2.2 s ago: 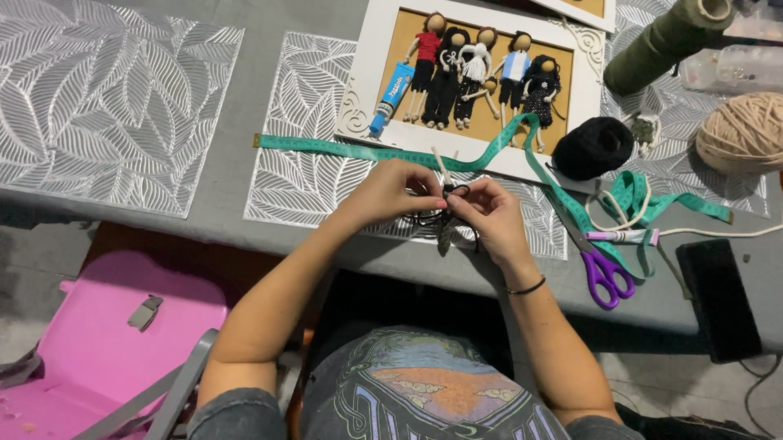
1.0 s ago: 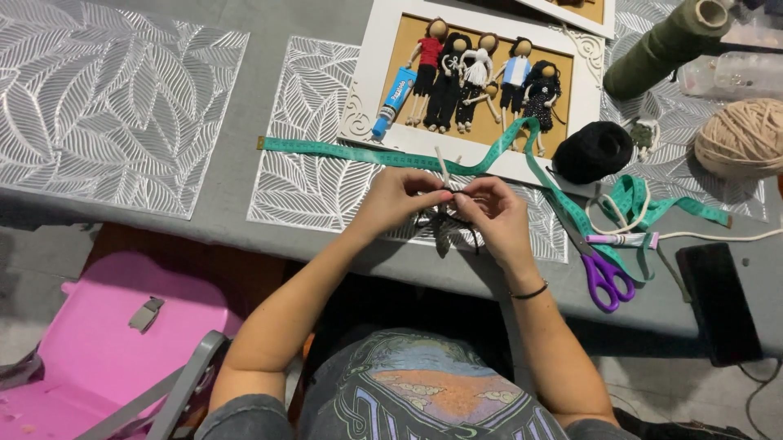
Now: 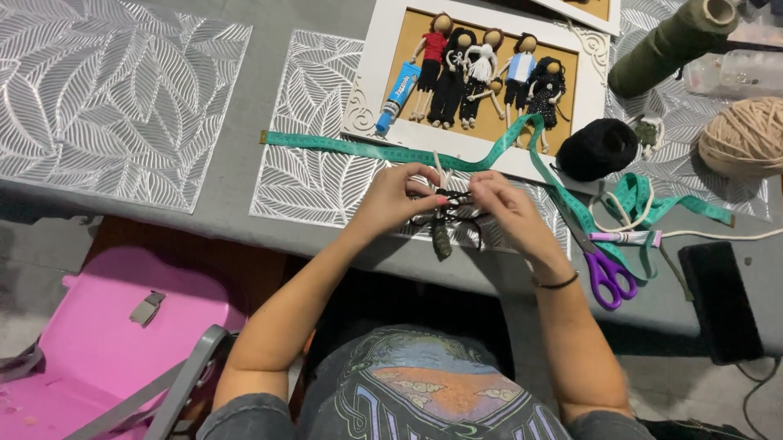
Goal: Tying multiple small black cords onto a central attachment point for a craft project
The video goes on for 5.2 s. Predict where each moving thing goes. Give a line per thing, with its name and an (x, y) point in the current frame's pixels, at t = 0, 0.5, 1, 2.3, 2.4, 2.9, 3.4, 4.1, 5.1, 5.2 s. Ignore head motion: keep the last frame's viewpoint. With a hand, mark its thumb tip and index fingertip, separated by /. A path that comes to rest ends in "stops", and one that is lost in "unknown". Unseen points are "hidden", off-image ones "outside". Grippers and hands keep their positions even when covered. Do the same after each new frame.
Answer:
left hand: (444, 203)/(441, 182) (440, 206)/(436, 185) (422, 196)/(424, 194) (389, 187)/(386, 191) (385, 190)/(380, 195) (409, 197)/(406, 185) (416, 191)/(418, 189) (404, 185)/(407, 188) (424, 189)/(423, 188) (422, 188)/(424, 186)
right hand: (475, 188)/(465, 207) (454, 207)/(453, 189) (459, 195)/(442, 189) (440, 194)/(421, 188) (443, 187)/(420, 189) (436, 186)/(426, 175) (441, 187)/(436, 191) (458, 186)/(452, 188) (442, 197)/(440, 184) (442, 194)/(442, 184)

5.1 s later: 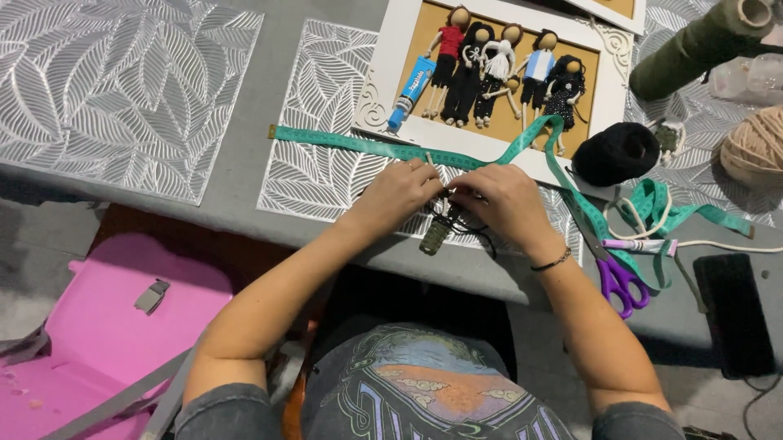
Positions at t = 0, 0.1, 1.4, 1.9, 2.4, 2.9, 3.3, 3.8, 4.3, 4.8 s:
small macrame doll with black cords: (440, 214) (440, 213) (443, 210) (443, 208) (443, 206) (446, 206) (443, 197) (450, 203) stops
left hand: (435, 189)/(435, 188) (434, 187)/(436, 186) (436, 209)/(438, 188) (447, 192)/(447, 186) (440, 182)/(443, 189) (454, 185)/(452, 198) (446, 173)/(444, 179) (454, 178)/(454, 187) (464, 198)/(459, 185) (461, 193)/(454, 182)
right hand: (454, 198)/(453, 185) (454, 195)/(454, 185) (458, 192)/(460, 189) (460, 193)/(460, 186) (475, 210)/(471, 202) (472, 192)/(471, 184) (430, 190)/(427, 197) (456, 200)/(465, 196) (466, 195)/(477, 189) (477, 188)/(476, 175)

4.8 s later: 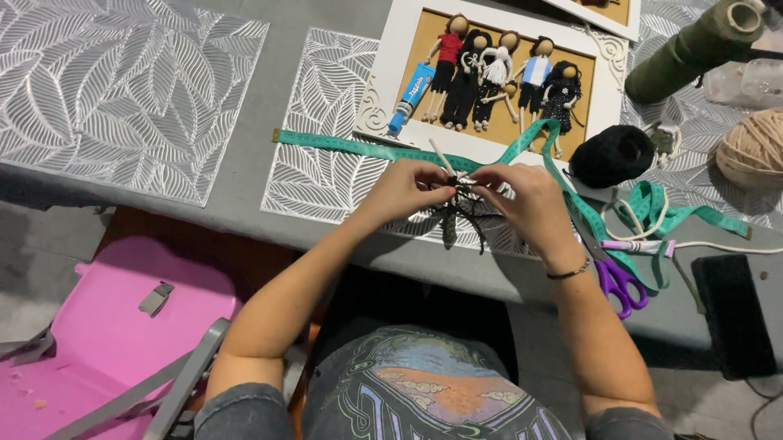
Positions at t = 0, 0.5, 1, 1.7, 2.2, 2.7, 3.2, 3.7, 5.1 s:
small macrame doll with black cords: (451, 205) (453, 208) (456, 207) (461, 211) (459, 211) (451, 208) (430, 204) stops
left hand: (458, 195)/(452, 184) (460, 195)/(455, 184) (458, 193)/(459, 187) (462, 193)/(462, 184) (453, 198)/(451, 193) (427, 180)/(416, 196) (406, 187)/(399, 180) (421, 180)/(417, 179) (415, 188)/(413, 185)
right hand: (473, 189)/(472, 177) (461, 212)/(461, 204) (470, 195)/(470, 185) (467, 203)/(467, 195) (461, 202)/(460, 201) (451, 193)/(452, 194) (438, 184)/(437, 178) (447, 182)/(451, 181) (440, 189)/(445, 181)

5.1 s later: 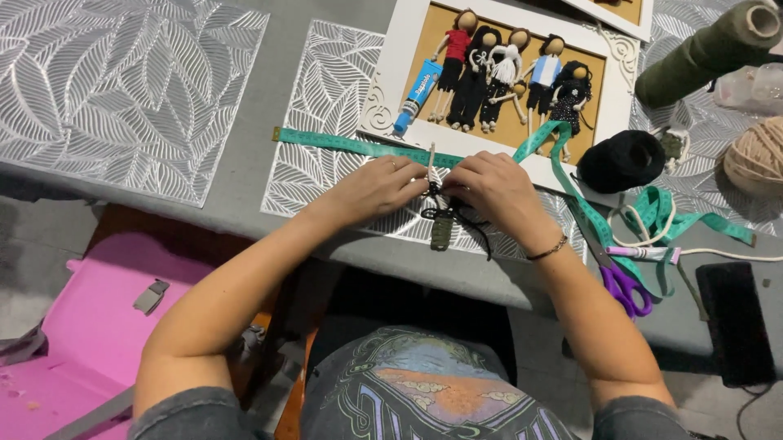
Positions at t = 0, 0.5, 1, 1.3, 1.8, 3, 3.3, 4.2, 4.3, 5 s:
left hand: (422, 189)/(419, 185) (419, 193)/(404, 196) (412, 181)/(403, 183) (424, 186)/(414, 184) (418, 176)/(413, 177) (448, 188)/(451, 183) (446, 181)/(446, 176) (442, 188)/(442, 180) (440, 194)/(439, 191) (440, 204)/(425, 192)
right hand: (447, 190)/(452, 182) (453, 184)/(457, 185) (454, 182)/(452, 183) (458, 182)/(450, 184) (458, 180)/(447, 178) (460, 189)/(458, 182) (486, 196)/(487, 190) (442, 195)/(453, 181) (441, 195)/(454, 183) (440, 201)/(455, 175)

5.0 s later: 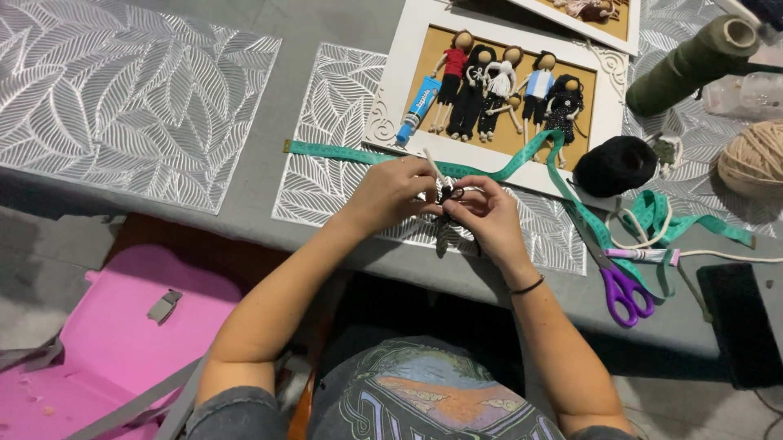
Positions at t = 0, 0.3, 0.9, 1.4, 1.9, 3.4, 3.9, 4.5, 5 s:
small macrame doll with black cords: (443, 211) (443, 212) (442, 212) (442, 214) (439, 210) (440, 220) (436, 219) (430, 220) (427, 216)
left hand: (440, 210)/(426, 199) (443, 217)/(432, 181) (437, 205)/(437, 198) (439, 205)/(442, 192) (441, 200)/(441, 191) (441, 207)/(439, 196) (431, 206)/(432, 197) (412, 200)/(411, 193) (408, 205)/(403, 194)
right hand: (440, 207)/(454, 183) (442, 210)/(453, 184) (444, 199)/(448, 184) (443, 203)/(453, 182) (455, 198)/(448, 192) (446, 214)/(454, 209) (481, 190)/(496, 209) (451, 203)/(443, 194) (443, 201)/(441, 196)

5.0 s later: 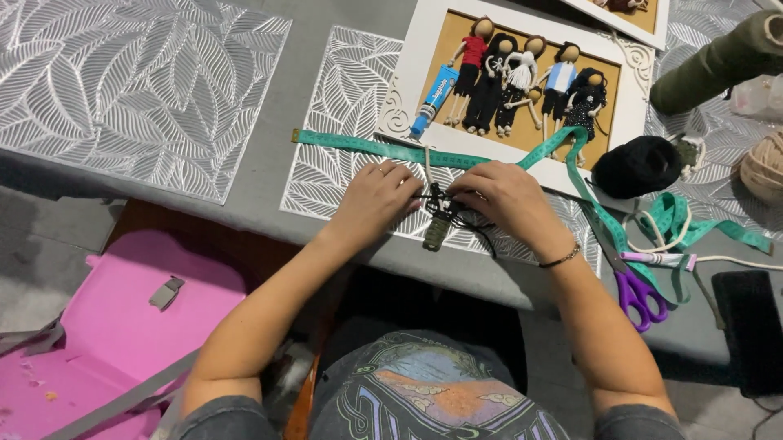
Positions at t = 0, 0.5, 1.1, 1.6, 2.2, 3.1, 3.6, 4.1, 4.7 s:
left hand: (421, 199)/(415, 188) (419, 188)/(418, 188) (426, 203)/(418, 190) (422, 185)/(417, 187) (434, 194)/(428, 185) (452, 181)/(449, 199) (452, 187)/(445, 201) (453, 184)/(447, 198) (455, 182)/(458, 189)
right hand: (457, 197)/(455, 191) (459, 193)/(447, 190) (453, 194)/(442, 184) (452, 195)/(453, 189) (455, 195)/(455, 187) (457, 202)/(460, 196) (450, 195)/(446, 201) (449, 209)/(432, 202) (460, 219)/(463, 213)

